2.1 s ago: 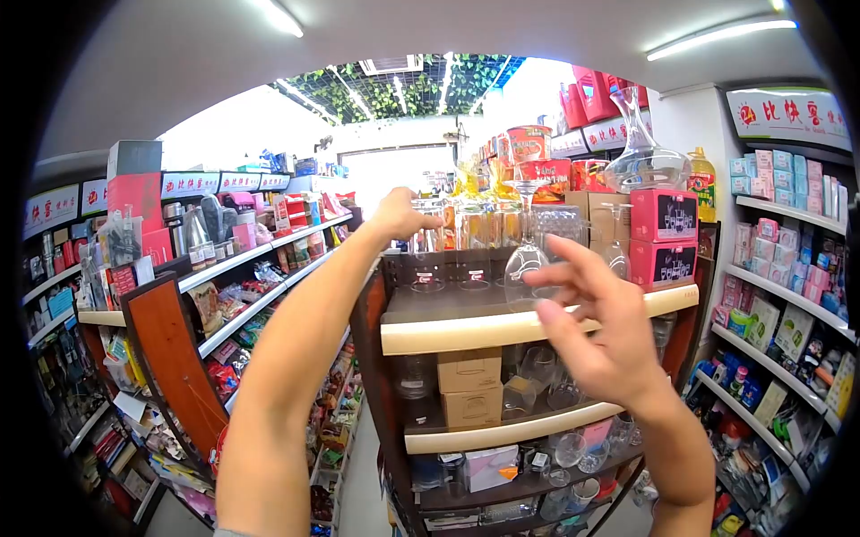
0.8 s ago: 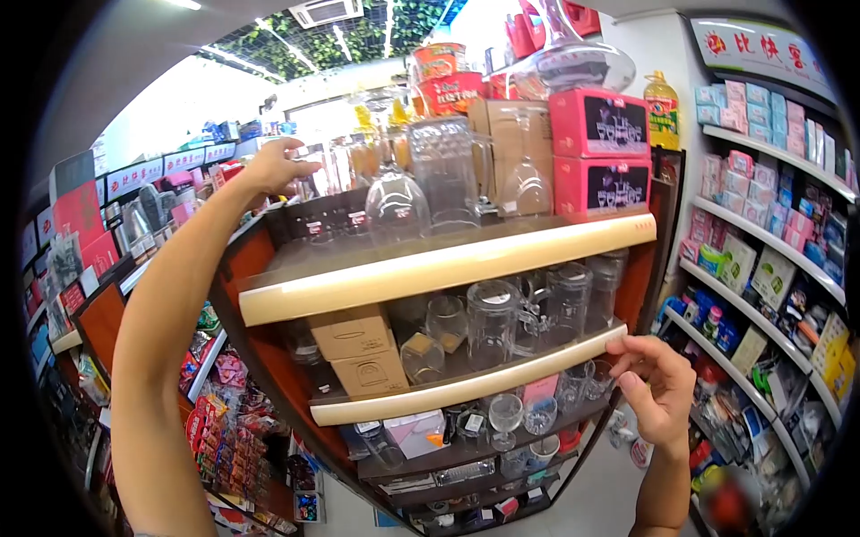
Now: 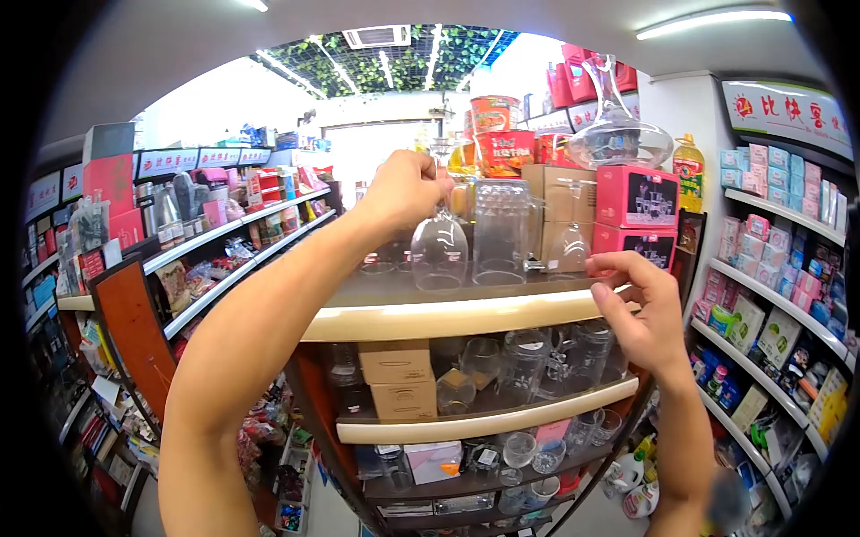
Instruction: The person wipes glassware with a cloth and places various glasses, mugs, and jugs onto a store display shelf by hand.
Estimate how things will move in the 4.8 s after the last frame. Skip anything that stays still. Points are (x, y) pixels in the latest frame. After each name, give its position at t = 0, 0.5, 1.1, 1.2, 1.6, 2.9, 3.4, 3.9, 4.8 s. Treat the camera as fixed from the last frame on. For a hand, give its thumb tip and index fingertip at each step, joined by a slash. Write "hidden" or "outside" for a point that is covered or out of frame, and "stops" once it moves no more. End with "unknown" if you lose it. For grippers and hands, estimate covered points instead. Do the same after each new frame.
large clear wine glass: (439, 235) (362, 238) (343, 234) (342, 236) hidden (323, 250) (311, 239) (324, 235) (438, 199)
tall clear glass tumbler: (395, 465) (395, 465) (395, 465) (395, 465) (395, 465) (465, 461) (386, 190) (382, 232) (377, 248)
left hand: (450, 184)/(440, 193) (364, 183)/(356, 191) (342, 182)/(337, 183) (341, 184)/(337, 184) unknown
right hand: (598, 292)/(598, 267) (595, 305)/(594, 270) (577, 394)/(577, 365) (570, 402)/(572, 373) unknown

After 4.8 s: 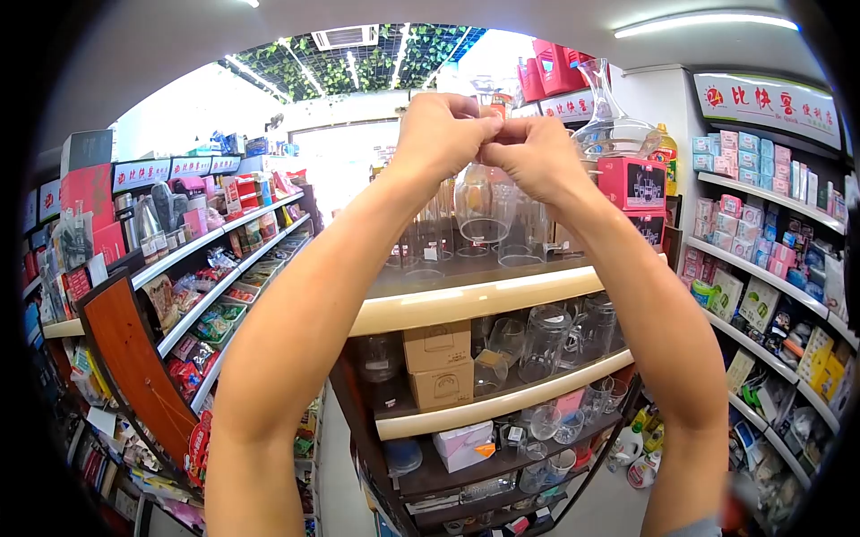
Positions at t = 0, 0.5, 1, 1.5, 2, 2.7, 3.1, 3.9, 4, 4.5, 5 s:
large clear wine glass: (484, 188) (486, 218) (486, 232) stops
tall clear glass tumbler: (426, 235) (422, 228) (396, 234) (358, 228) (356, 227) (363, 224) stops
left hand: (498, 126)/(484, 125) (462, 159)/(424, 133) (429, 220)/(371, 174) (357, 226)/(343, 179) (357, 213)/(336, 159) (240, 456)/(238, 453) outside outside outside outside outside
right hand: (477, 151)/(477, 145) (478, 190)/(478, 174) (494, 205)/(496, 202) (514, 212)/(527, 170) (542, 434)/(538, 392) (605, 432)/(612, 426) (550, 466)/(554, 466) (547, 476)/(549, 474) (550, 471)/(551, 469) (581, 424)/(581, 419) (591, 361)/(595, 348)

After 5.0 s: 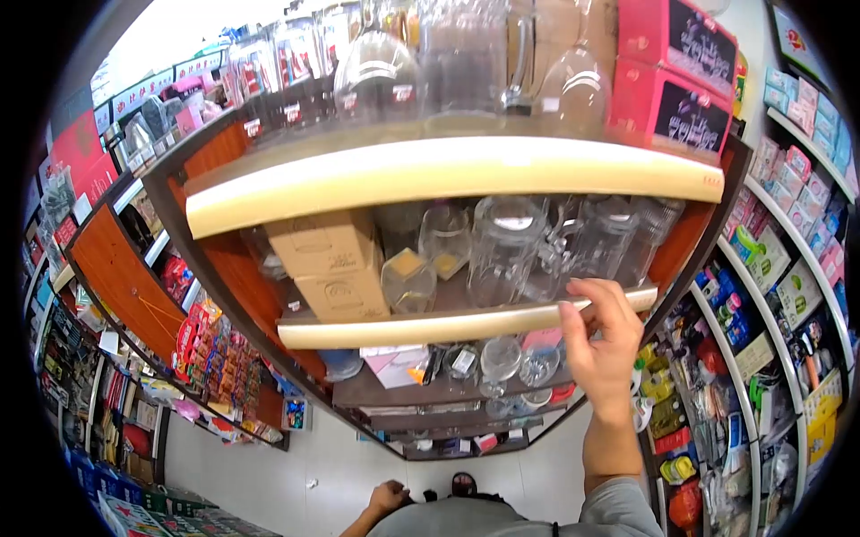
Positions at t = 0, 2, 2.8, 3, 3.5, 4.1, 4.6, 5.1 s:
small stemmed glass with barcode sticker: (499, 365) (499, 365) (499, 365) (499, 365) (499, 365) (499, 365) (508, 381) (424, 443)

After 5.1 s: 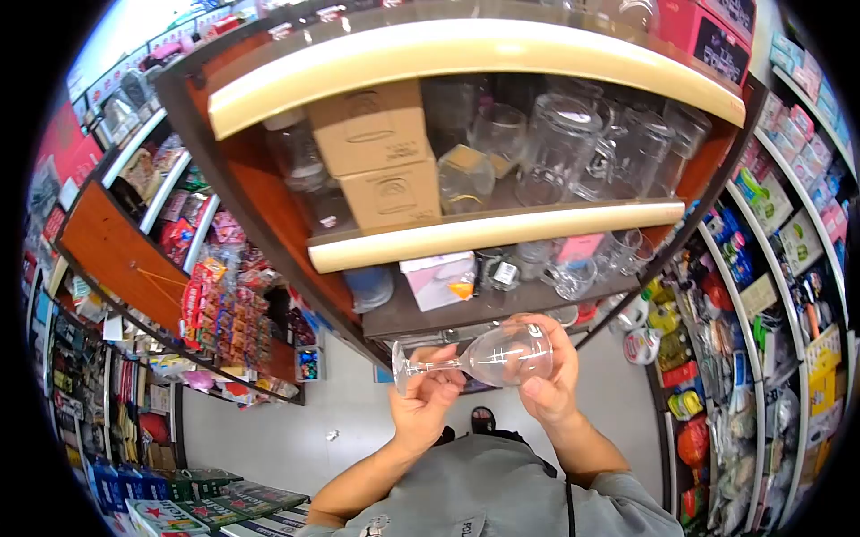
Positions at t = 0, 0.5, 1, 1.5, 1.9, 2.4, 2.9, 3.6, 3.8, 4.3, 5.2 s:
small stemmed glass with barcode sticker: (486, 358) (402, 380) (298, 449) outside outside outside outside outside outside outside outside
left hand: (456, 391)/(455, 356) (351, 369)/(362, 357) (276, 456)/(284, 444) outside outside outside outside outside outside outside outside
right hand: (524, 383)/(525, 316) (428, 413)/(452, 376) (382, 453)/(360, 399) (405, 496)/(353, 470) outside unknown

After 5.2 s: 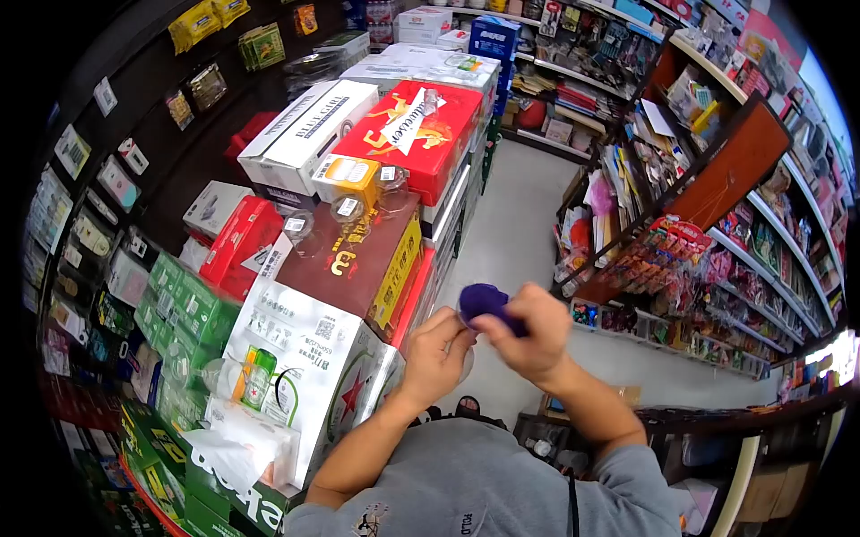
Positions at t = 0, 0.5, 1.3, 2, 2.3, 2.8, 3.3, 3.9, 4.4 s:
small stemmed glass with barcode sticker: (468, 329) (488, 302) (516, 315) (525, 309) (526, 306) (484, 347) (485, 291) (482, 286) (463, 279)
purple cloth: (489, 307) (496, 291) (548, 292) (554, 281) (514, 289) (482, 327) (506, 313) (522, 302) (556, 310)
left hand: (465, 333)/(472, 322) (485, 317)/(481, 302) (510, 350)/(466, 298) (497, 336)/(492, 297) (469, 304)/(511, 328) (510, 305)/(512, 289) (498, 270)/(502, 265) (440, 245)/(459, 239) (405, 228)/(424, 231)
right hand: (490, 318)/(507, 310) (489, 326)/(496, 289) (580, 276)/(559, 277) (580, 270)/(559, 266) (509, 337)/(505, 290) (471, 363)/(467, 321) (464, 337)/(490, 296) (535, 328)/(519, 289) (595, 329)/(563, 281)

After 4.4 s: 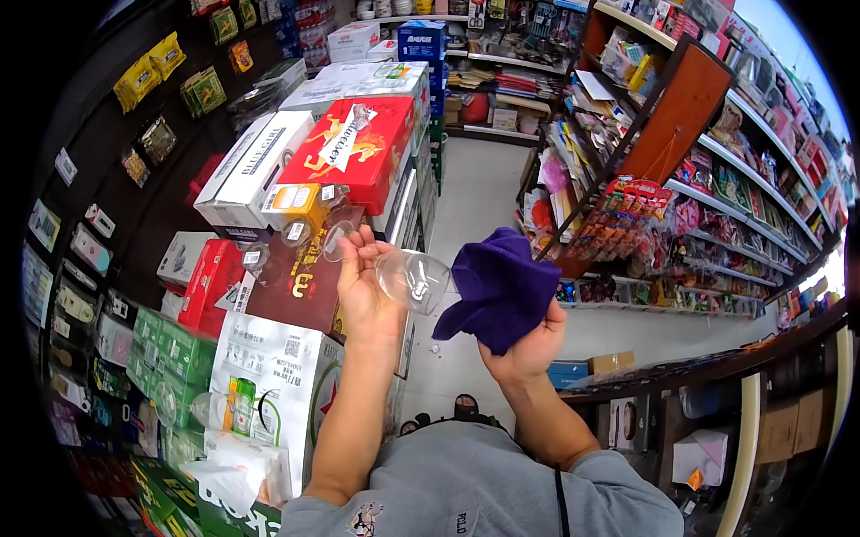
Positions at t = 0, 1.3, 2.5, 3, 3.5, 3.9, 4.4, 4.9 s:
small stemmed glass with barcode sticker: (400, 275) (457, 287) (422, 289) (291, 366) (302, 352) (296, 384) (290, 426) (282, 456)
purple cloth: (500, 289) (468, 319) (452, 332) (332, 267) (289, 313) (299, 365) (257, 279) (271, 305)
left hand: (337, 239)/(354, 238) (387, 223)/(412, 257) (380, 249)/(420, 284) (303, 350)/(328, 362) (314, 354)/(321, 365) (326, 366)/(323, 365) (295, 414)/(320, 427) (294, 447)/(308, 451)
right hand: (541, 298)/(497, 258) (442, 280)/(447, 277) (420, 294)/(426, 297) (311, 254)/(318, 258) (285, 310)/(262, 291) (308, 368)/(271, 346) (258, 262)/(248, 242) (228, 357)/(219, 337)

